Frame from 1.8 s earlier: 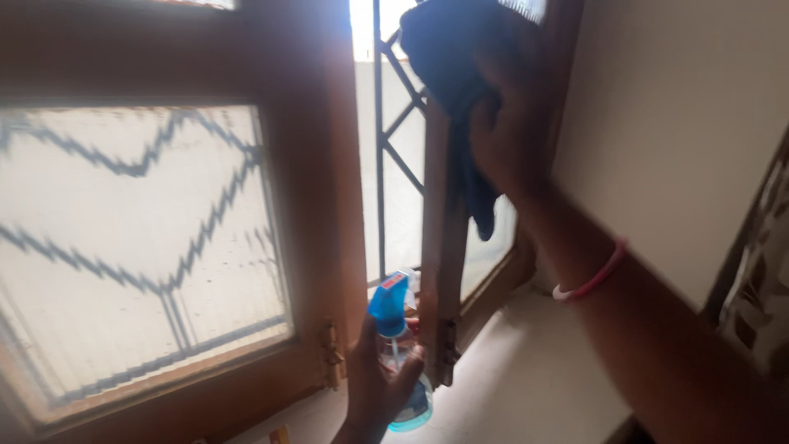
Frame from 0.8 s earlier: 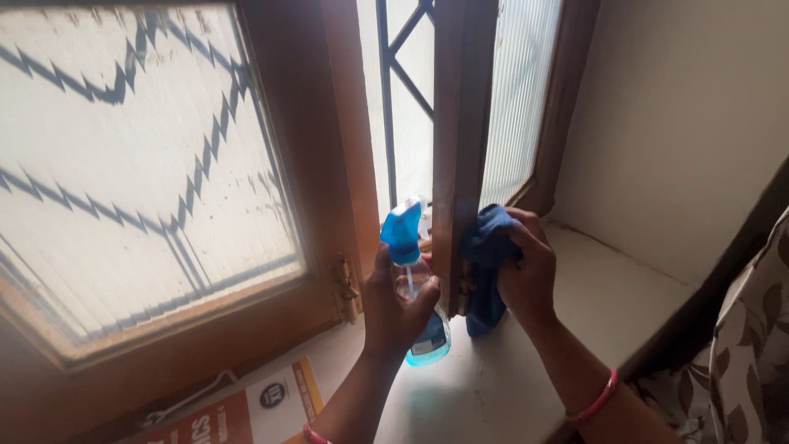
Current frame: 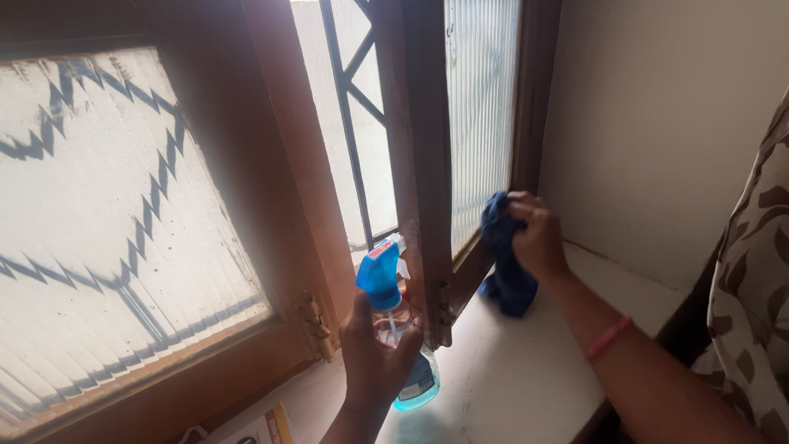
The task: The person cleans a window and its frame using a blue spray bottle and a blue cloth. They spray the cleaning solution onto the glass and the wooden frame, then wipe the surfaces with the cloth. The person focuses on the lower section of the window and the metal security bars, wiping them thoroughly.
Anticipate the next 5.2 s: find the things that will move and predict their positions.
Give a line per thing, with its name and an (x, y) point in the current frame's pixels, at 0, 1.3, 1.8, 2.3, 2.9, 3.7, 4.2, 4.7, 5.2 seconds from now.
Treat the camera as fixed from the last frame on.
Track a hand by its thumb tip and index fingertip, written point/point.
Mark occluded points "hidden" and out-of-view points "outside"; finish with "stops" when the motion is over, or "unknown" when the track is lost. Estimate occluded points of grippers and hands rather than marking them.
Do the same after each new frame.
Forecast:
blue cloth: (505, 253) (482, 278) (476, 327) (479, 325) (479, 319) (471, 337) (472, 313) (486, 279) (522, 232)
wooden window shutter with ribbed glass: (475, 117) (479, 105) (476, 119) (470, 124) (471, 118) (468, 147) (469, 139) (479, 116) (480, 129)
left hand: (418, 319)/(392, 286) (431, 319)/(409, 286) stops
right hand: (523, 223)/(503, 209) (495, 291)/(479, 252) (475, 330)/(475, 294) (479, 338)/(488, 306) (495, 351)/(475, 314) (487, 366)/(461, 341) (482, 316)/(472, 287) (498, 275)/(489, 230) (529, 202)/(519, 183)

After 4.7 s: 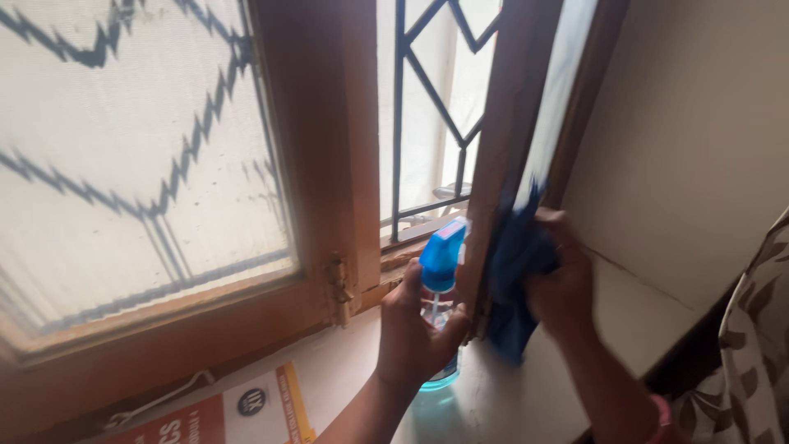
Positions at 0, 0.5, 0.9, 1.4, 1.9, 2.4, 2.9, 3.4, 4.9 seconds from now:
blue cloth: (518, 269) (550, 231) (513, 266) (541, 223) (545, 138) (576, 42) (578, 68) (550, 198) (675, 269)
wooden window shutter with ribbed glass: (549, 99) (548, 112) (552, 93) (563, 94) (560, 75) (565, 65) (534, 82) (534, 104) (646, 116)
left hand: (461, 307)/(444, 271) (459, 304)/(441, 268) (459, 305)/(443, 270) (462, 305)/(444, 270) (461, 302)/(441, 272) (462, 302)/(446, 265) (463, 301)/(445, 268) (484, 306)/(459, 284) (469, 300)/(446, 270)
right hand: (530, 266)/(530, 220) (562, 201)/(555, 180) (536, 268)/(520, 236) (550, 205)/(556, 171) (552, 136)/(567, 86) (584, 34)/outside (594, 38)/outside (555, 158)/(568, 133) (734, 330)/(677, 275)

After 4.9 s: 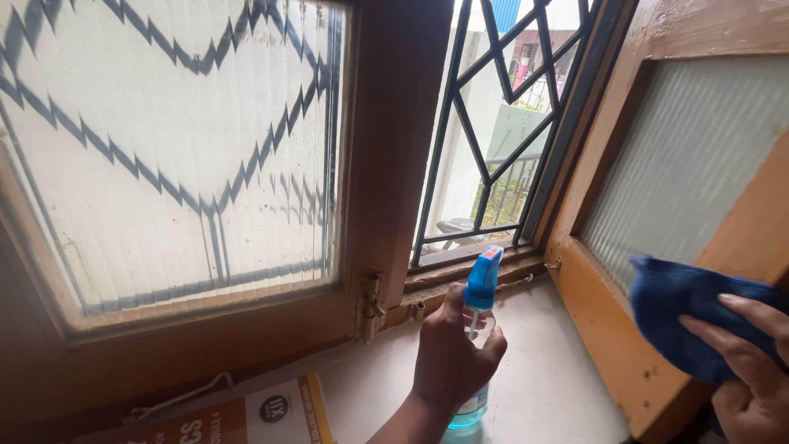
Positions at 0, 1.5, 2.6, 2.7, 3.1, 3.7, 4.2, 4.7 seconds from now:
spray bottle with blue nozzle: (476, 331) (484, 334) (469, 329) (466, 328) (464, 323) (454, 328) (448, 325) (448, 323)
blue cloth: (690, 314) (680, 348) (618, 339) (579, 322) (526, 282) (486, 302) (506, 258) (507, 264)
wooden window shutter with ribbed glass: (684, 173) (682, 198) stops
left hand: (497, 327)/(476, 295) (505, 332)/(486, 302) (491, 323)/(470, 296) (487, 323)/(465, 297) (487, 320)/(464, 293) (476, 327)/(453, 298) (473, 319)/(447, 292) (472, 319)/(444, 298)
right hand: (745, 377)/(693, 320) (676, 334)/(667, 309) (623, 295)/(617, 266) (578, 283)/(576, 251) (524, 247)/(526, 235) (472, 249)/(450, 246) (513, 234)/(513, 209) (507, 225)/(497, 213)

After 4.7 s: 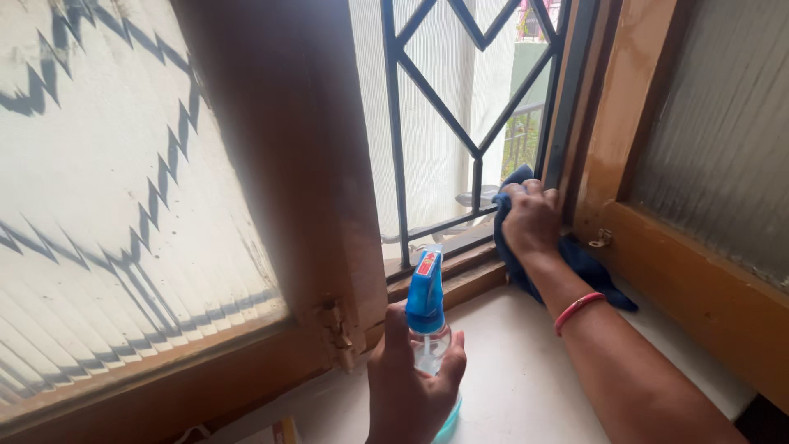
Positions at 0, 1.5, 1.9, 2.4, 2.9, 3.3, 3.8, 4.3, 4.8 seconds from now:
blue cloth: (524, 247) (508, 278) (504, 316) (535, 291) (526, 274) (518, 309) (524, 279) (513, 288) (517, 322)
left hand: (460, 337)/(422, 316) (447, 330)/(413, 313) (450, 333)/(414, 312) (451, 333)/(416, 307) (448, 329)/(410, 299) stops
right hand: (518, 200)/(506, 188) (512, 223)/(491, 219) (432, 266)/(420, 259) (482, 239)/(480, 243) (529, 212)/(527, 216) (428, 279)/(426, 262) (532, 226)/(534, 222) (526, 217)/(528, 224) (435, 292)/(416, 281)

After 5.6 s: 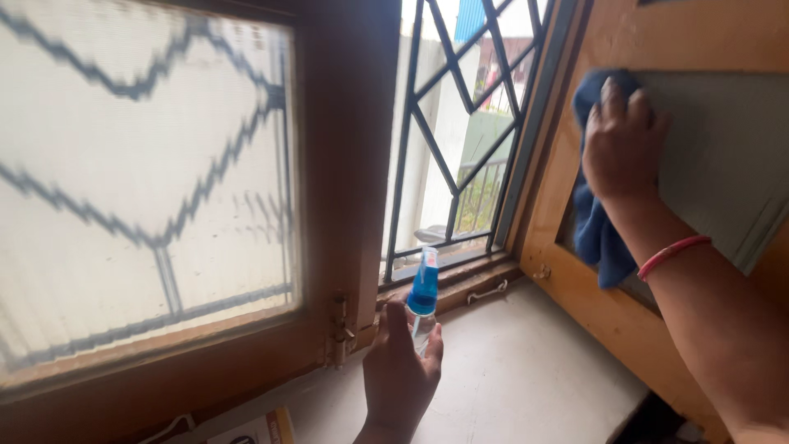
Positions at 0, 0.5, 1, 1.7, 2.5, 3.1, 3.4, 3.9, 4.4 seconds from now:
blue cloth: (600, 191) (593, 289) (620, 227) (651, 194) (680, 195) (788, 142) (726, 165) (649, 264) outside
right hand: (595, 120)/(604, 113) (577, 230)/(582, 232) (600, 177)/(606, 178) (638, 137)/(647, 139) (673, 145)/(681, 150) outside (682, 109)/(690, 70) (610, 248)/(615, 251) outside

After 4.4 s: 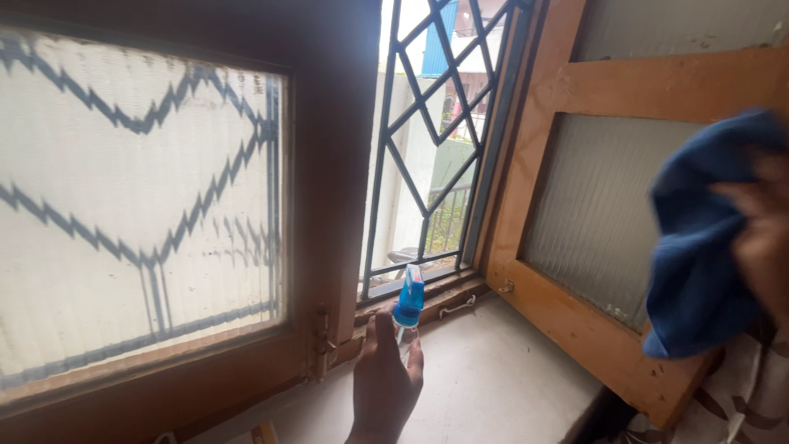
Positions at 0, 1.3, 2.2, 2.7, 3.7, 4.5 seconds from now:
spray bottle with blue nozzle: (403, 335) (394, 334) (399, 354) (398, 352) (393, 346) (393, 343)
blue cloth: (703, 234) (466, 219) (480, 194) (497, 170) (463, 244) (440, 270)
wooden window shutter with ribbed glass: (623, 210) (494, 162) (460, 181) (463, 173) stops
left hand: (414, 341)/(393, 304) (413, 329)/(383, 294) (399, 354)/(391, 311) (403, 354)/(389, 306) (405, 346)/(386, 305) (407, 344)/(389, 304)
right hand: (710, 205)/(687, 193) (515, 197)/(494, 175) (493, 162)/(516, 132) (504, 168)/(510, 137) (447, 264)/(454, 236) (431, 283)/(424, 273)

